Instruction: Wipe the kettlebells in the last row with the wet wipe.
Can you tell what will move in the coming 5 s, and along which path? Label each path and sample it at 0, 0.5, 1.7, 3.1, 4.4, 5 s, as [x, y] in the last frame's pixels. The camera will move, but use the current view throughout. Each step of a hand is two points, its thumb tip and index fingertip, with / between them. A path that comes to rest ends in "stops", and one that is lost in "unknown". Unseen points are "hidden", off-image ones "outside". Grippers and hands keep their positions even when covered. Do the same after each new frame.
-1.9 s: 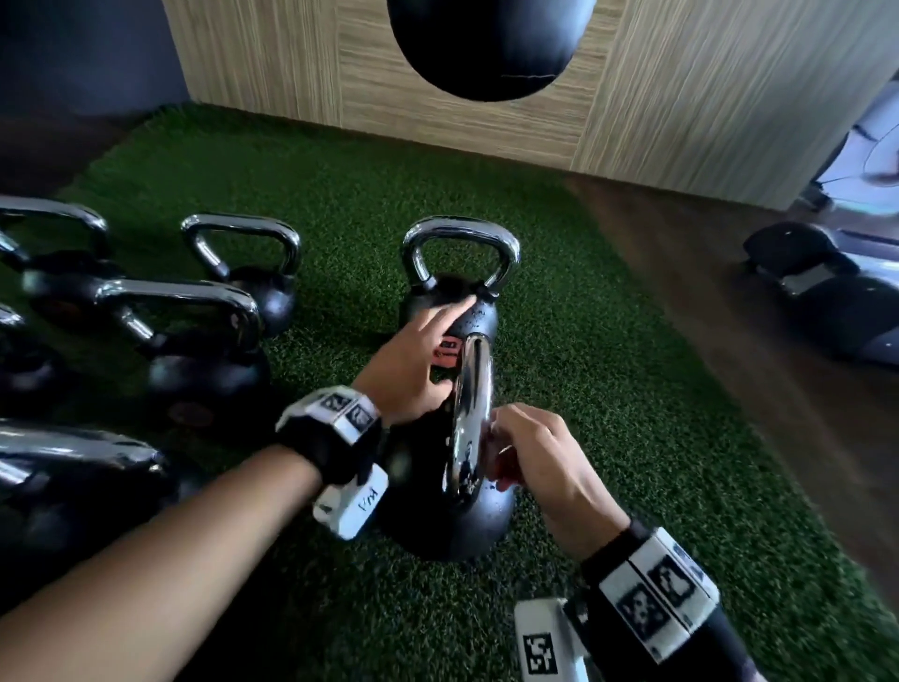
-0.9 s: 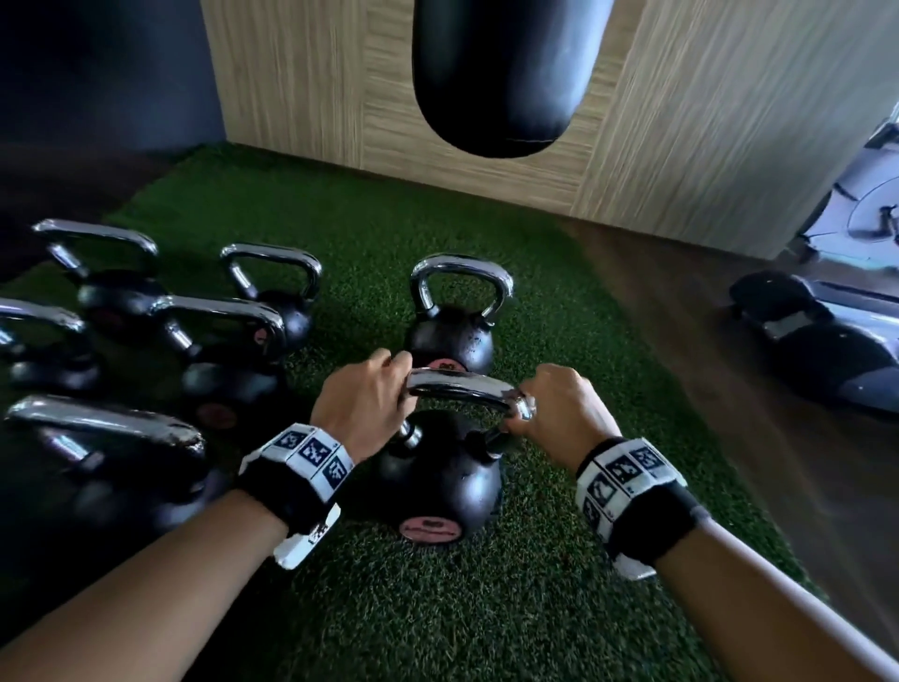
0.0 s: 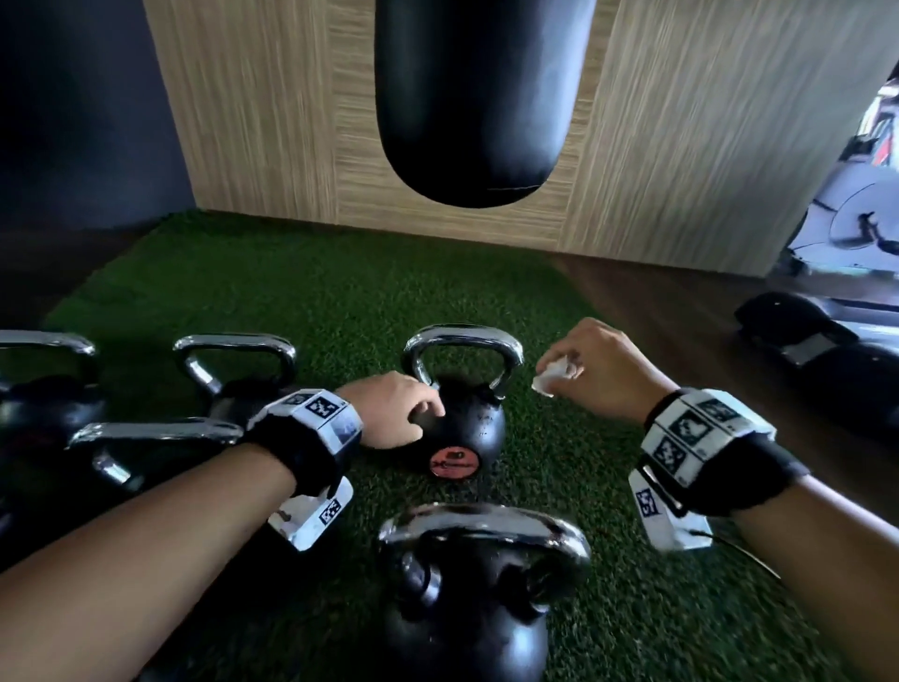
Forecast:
crumpled white wet wipe: [553, 374] [479, 315] [520, 389] [465, 319] [403, 381] [449, 344]
left hand: [414, 426]/[443, 413] [479, 413]/[480, 389] [492, 434]/[484, 396] [465, 317]/[464, 309] [423, 376]/[416, 380] [450, 348]/[441, 361]
right hand: [537, 383]/[538, 375] [485, 320]/[474, 308] [510, 400]/[513, 385] [475, 385]/[487, 392] [476, 397]/[481, 382] [468, 418]/[467, 414]

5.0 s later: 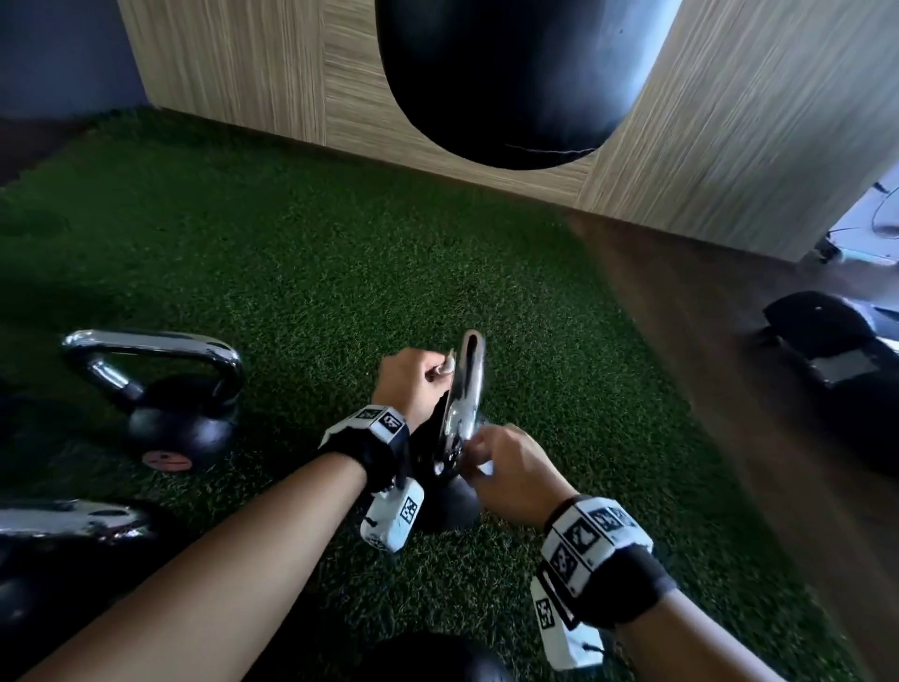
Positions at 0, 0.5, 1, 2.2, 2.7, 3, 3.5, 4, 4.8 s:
crumpled white wet wipe: [447, 364] [447, 374] [457, 344] [426, 458] [422, 465] [408, 393] [489, 387] [521, 407] [481, 390]
left hand: [447, 367]/[434, 388] [446, 377]/[437, 365] [457, 343]/[458, 327] [431, 462]/[440, 434] [429, 469]/[432, 446] [393, 396]/[401, 380] [429, 377]/[444, 365] [477, 472]/[438, 397] [446, 471]/[434, 398]
right hand: [462, 472]/[462, 468] [433, 418]/[458, 400] [435, 418]/[459, 399] [431, 420]/[450, 408] [432, 424]/[452, 403] [489, 386]/[483, 361] [481, 410]/[491, 361] [515, 411]/[523, 381] [479, 388]/[478, 386]

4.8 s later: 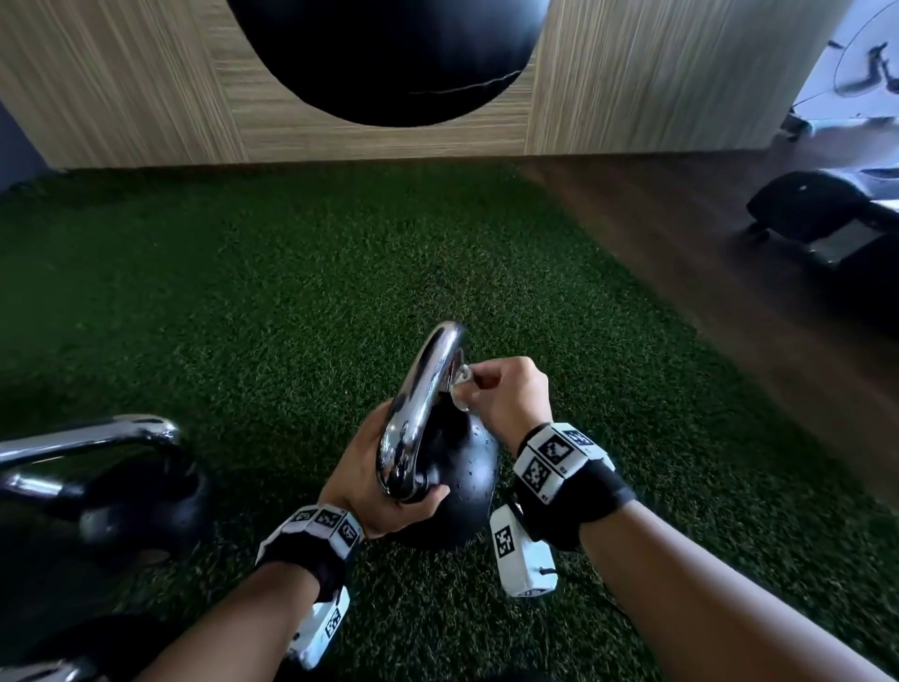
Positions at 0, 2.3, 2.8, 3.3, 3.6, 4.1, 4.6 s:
crumpled white wet wipe: [461, 382] [427, 484] [384, 414] [395, 384] [412, 370] hidden hidden
right hand: [458, 380]/[457, 379] [421, 472]/[412, 461] [419, 448]/[398, 430] [409, 398]/[440, 381] [429, 380]/[452, 372] [448, 359]/[458, 364] [458, 358]/[408, 294]

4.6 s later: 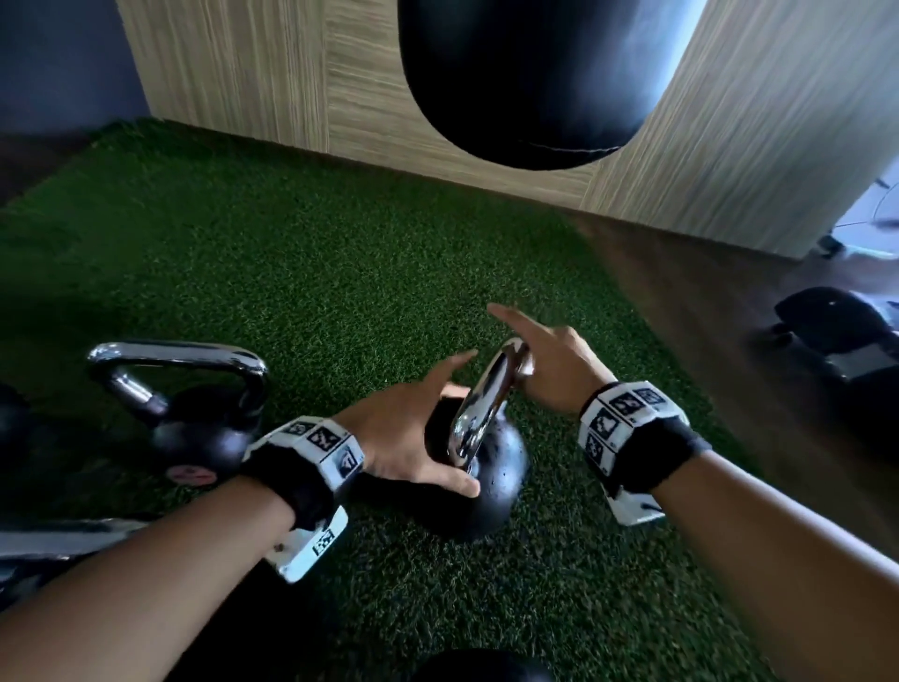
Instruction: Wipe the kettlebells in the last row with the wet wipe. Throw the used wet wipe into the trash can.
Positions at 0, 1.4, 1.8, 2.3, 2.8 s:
black kettlebell with chrome handle: [475, 453] [467, 433] [466, 419] stops
crumpled white wet wipe: hidden [541, 401] [773, 449] hidden hidden
left hand: [477, 489]/[477, 351] [439, 399]/[455, 342] [512, 459]/[540, 425] unknown
right hand: [519, 371]/[491, 306] [547, 389]/[556, 369] [781, 439]/[766, 444] unknown

